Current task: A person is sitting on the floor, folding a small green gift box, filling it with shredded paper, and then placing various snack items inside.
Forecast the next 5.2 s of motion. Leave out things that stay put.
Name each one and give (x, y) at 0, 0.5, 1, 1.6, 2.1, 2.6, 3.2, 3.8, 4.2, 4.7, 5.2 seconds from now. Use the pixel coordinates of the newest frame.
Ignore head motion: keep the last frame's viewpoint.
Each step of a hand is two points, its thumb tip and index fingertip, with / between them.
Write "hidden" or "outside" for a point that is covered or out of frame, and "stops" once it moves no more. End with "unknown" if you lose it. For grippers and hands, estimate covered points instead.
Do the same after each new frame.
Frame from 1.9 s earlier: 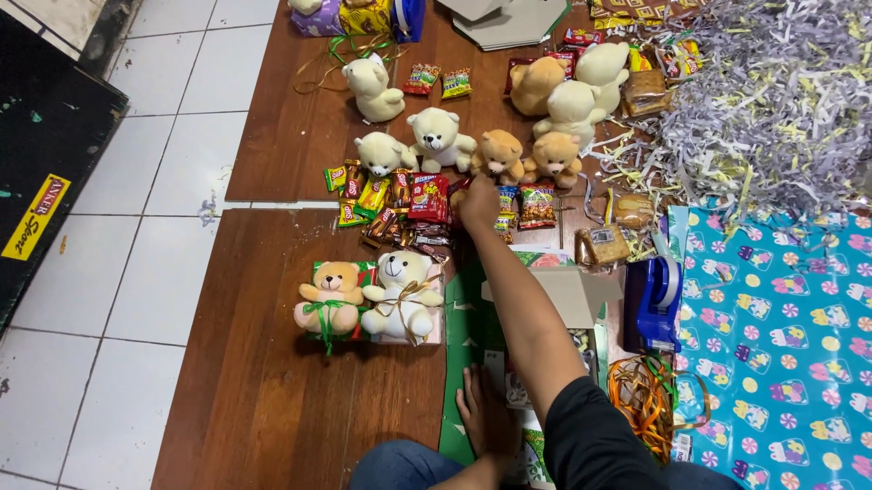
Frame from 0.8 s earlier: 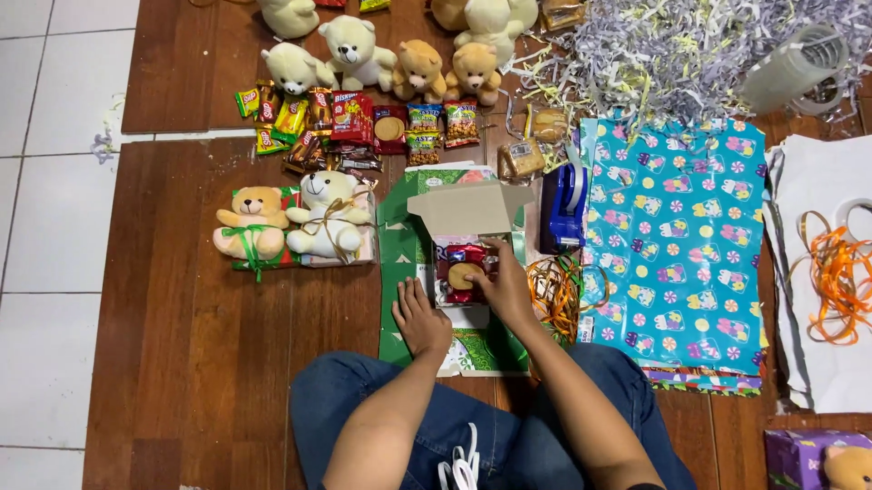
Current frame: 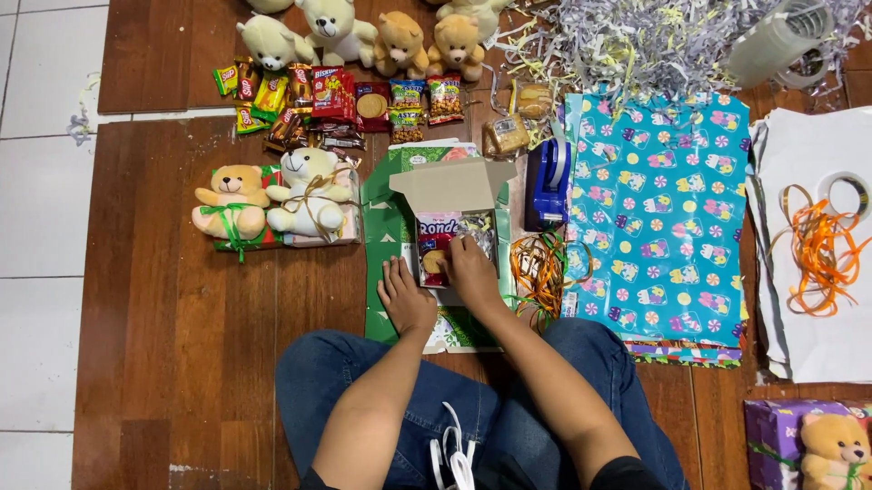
red Biskuat snack packet: (331, 91) (331, 91) (331, 91) (332, 95) (392, 123) (475, 219) (476, 232) stops
right hand: (439, 264)/(454, 254) (433, 217)/(447, 223) (343, 105)/(352, 110) (328, 98)/(348, 106) (398, 129)/(411, 123) (483, 230)/(493, 223) (482, 240)/(498, 226) (380, 158)/(383, 153) (322, 99)/(328, 104) (300, 95)/(314, 88) (291, 102)/(321, 71)

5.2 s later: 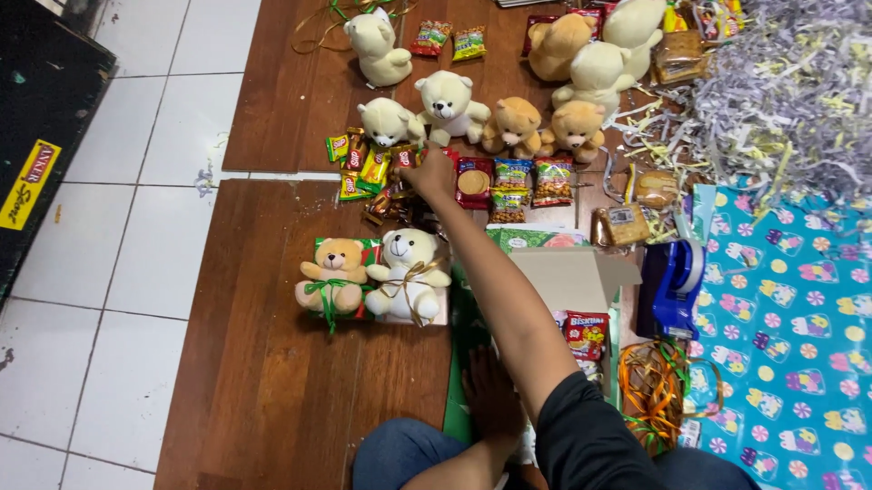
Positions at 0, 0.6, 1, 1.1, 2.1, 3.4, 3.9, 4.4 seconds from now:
dark red round-biscuit packet: (534, 352) (534, 352) (534, 352) (534, 352) (547, 360) stops
brown Siip snack packet: (406, 162) (578, 310) (585, 349) (583, 350) (574, 347) (581, 347) stops
red and green peanut packet: (552, 181) (552, 181) (552, 181) (552, 181) (552, 181) (552, 181) (556, 177) (569, 191)
left hand: (506, 375)/(490, 347) (500, 373)/(490, 341) (495, 365)/(491, 341) (493, 356)/(489, 337) (542, 366)/(542, 329) (609, 408)/(608, 374) (567, 397)/(582, 386) (558, 366)/(574, 350)
right hand: (395, 170)/(426, 140) (568, 323)/(591, 280) (581, 353)/(597, 320) (577, 353)/(588, 322) (567, 356)/(578, 337) (606, 249)/(607, 246) (553, 176)/(565, 185) (571, 194)/(592, 177)

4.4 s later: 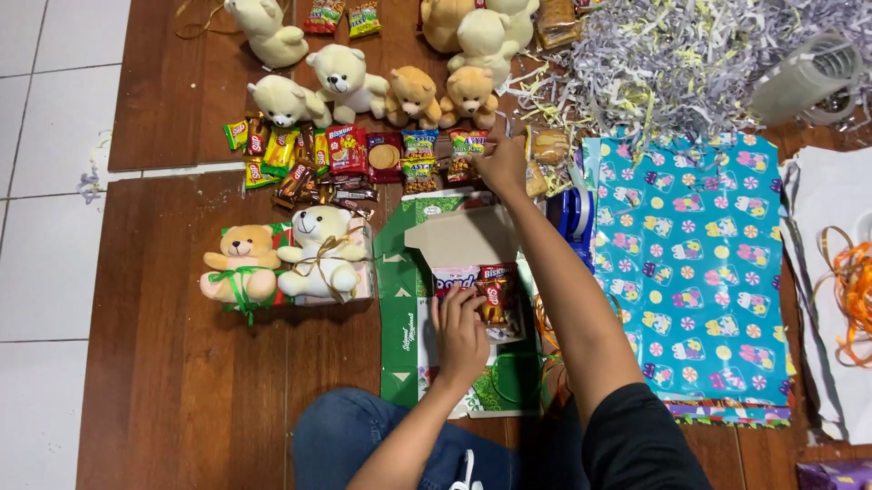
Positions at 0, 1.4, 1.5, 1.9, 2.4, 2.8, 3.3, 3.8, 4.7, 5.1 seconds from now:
red and green peanut packet: (466, 155) (475, 321) (474, 325) (484, 325) (484, 325) (484, 325) (484, 325) (484, 325) hidden hidden
left hand: (472, 319)/(485, 302) (452, 311)/(440, 284) (455, 309)/(447, 284) (472, 306)/(456, 274) (473, 302)/(459, 280) (467, 299)/(456, 280) (393, 258)/(409, 249) (416, 291)/(420, 267) (456, 341)/(464, 317) (455, 335)/(461, 311)
right hand: (468, 158)/(486, 141) (482, 339)/(484, 307) (484, 333)/(489, 303) (499, 288)/(494, 265) (499, 286)/(495, 272) (491, 304)/(489, 291) (515, 266)/(539, 241) (530, 279)/(532, 251) (512, 341)/(495, 306) (504, 343)/(501, 302)

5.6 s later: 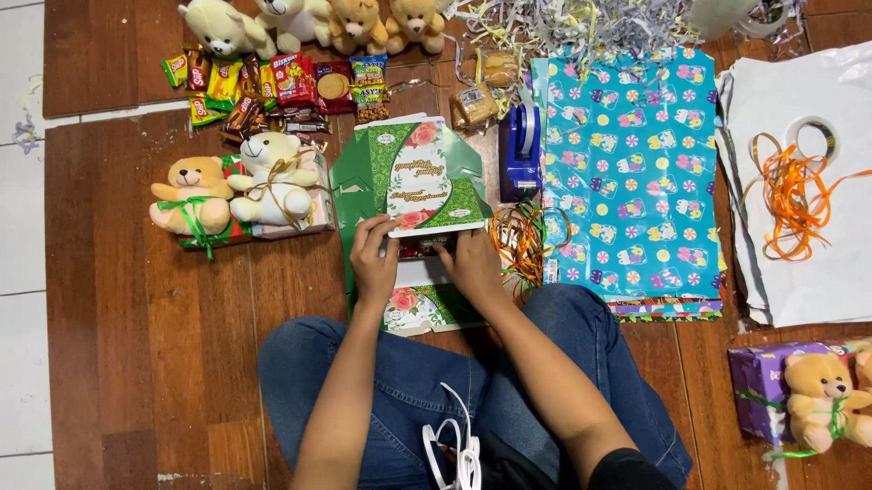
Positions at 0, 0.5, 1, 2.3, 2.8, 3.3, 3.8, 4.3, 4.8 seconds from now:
left hand: (394, 236)/(399, 224) (404, 245)/(404, 235) (424, 263)/(430, 235) (413, 256)/(423, 230) (416, 254)/(427, 231) (430, 254)/(427, 232) (422, 256)/(427, 233) (430, 260)/(425, 232) (415, 249)/(427, 234)
right hand: (437, 251)/(460, 238) (445, 244)/(457, 234) (483, 247)/(483, 244) (455, 249)/(430, 233) (453, 246)/(432, 235) (445, 255)/(434, 238) (446, 256)/(437, 240) (462, 257)/(436, 237) (462, 252)/(439, 240)

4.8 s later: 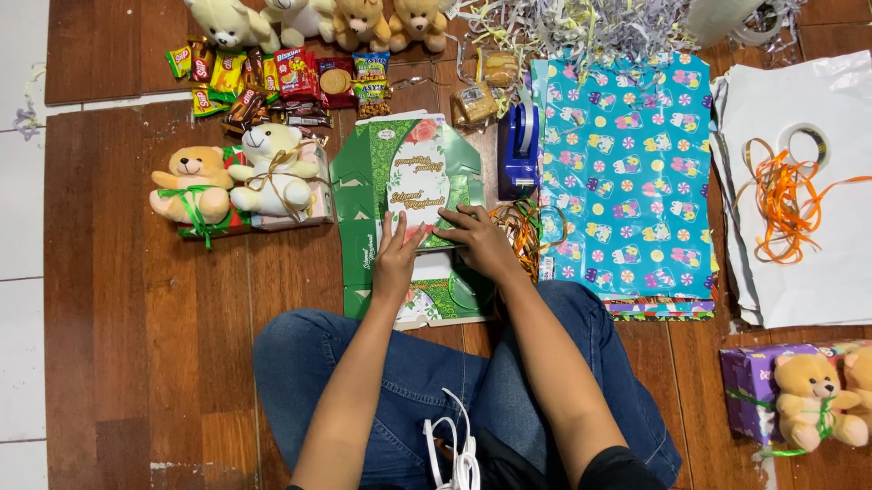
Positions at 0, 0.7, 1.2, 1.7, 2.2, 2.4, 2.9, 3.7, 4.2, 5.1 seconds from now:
left hand: (414, 243)/(426, 228) (410, 244)/(422, 225) (421, 251)/(413, 223) (406, 233)/(375, 215) (408, 226)/(381, 209) (408, 226)/(383, 209) (419, 239)/(389, 210) (418, 239)/(391, 213) (418, 239)/(390, 212) (417, 232)/(371, 204)
right hand: (461, 246)/(438, 233) (458, 245)/(434, 231) (457, 247)/(433, 230) (450, 263)/(426, 236) (458, 234)/(434, 218) (463, 238)/(438, 216) (466, 235)/(442, 215) (457, 243)/(441, 214) (462, 225)/(442, 214) (427, 259)/(426, 241)

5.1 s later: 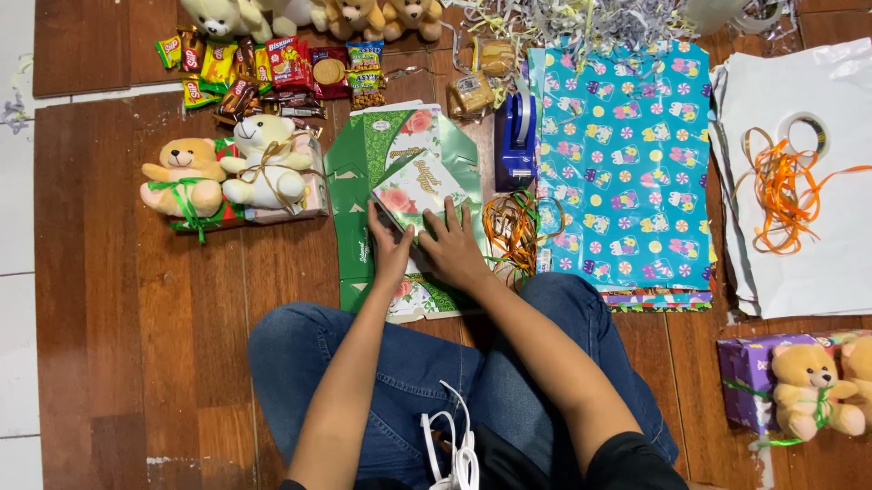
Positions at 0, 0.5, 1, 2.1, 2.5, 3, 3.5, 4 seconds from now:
left hand: (414, 227)/(368, 199) (413, 230)/(406, 203) (428, 242)/(411, 214) (432, 243)/(405, 214) (434, 244)/(406, 210) (424, 238)/(404, 211) stops
right hand: (425, 254)/(423, 236) (462, 231)/(442, 218) (450, 223)/(435, 224) (442, 259)/(464, 228) (442, 248)/(456, 244) (451, 227)/(460, 227) stops

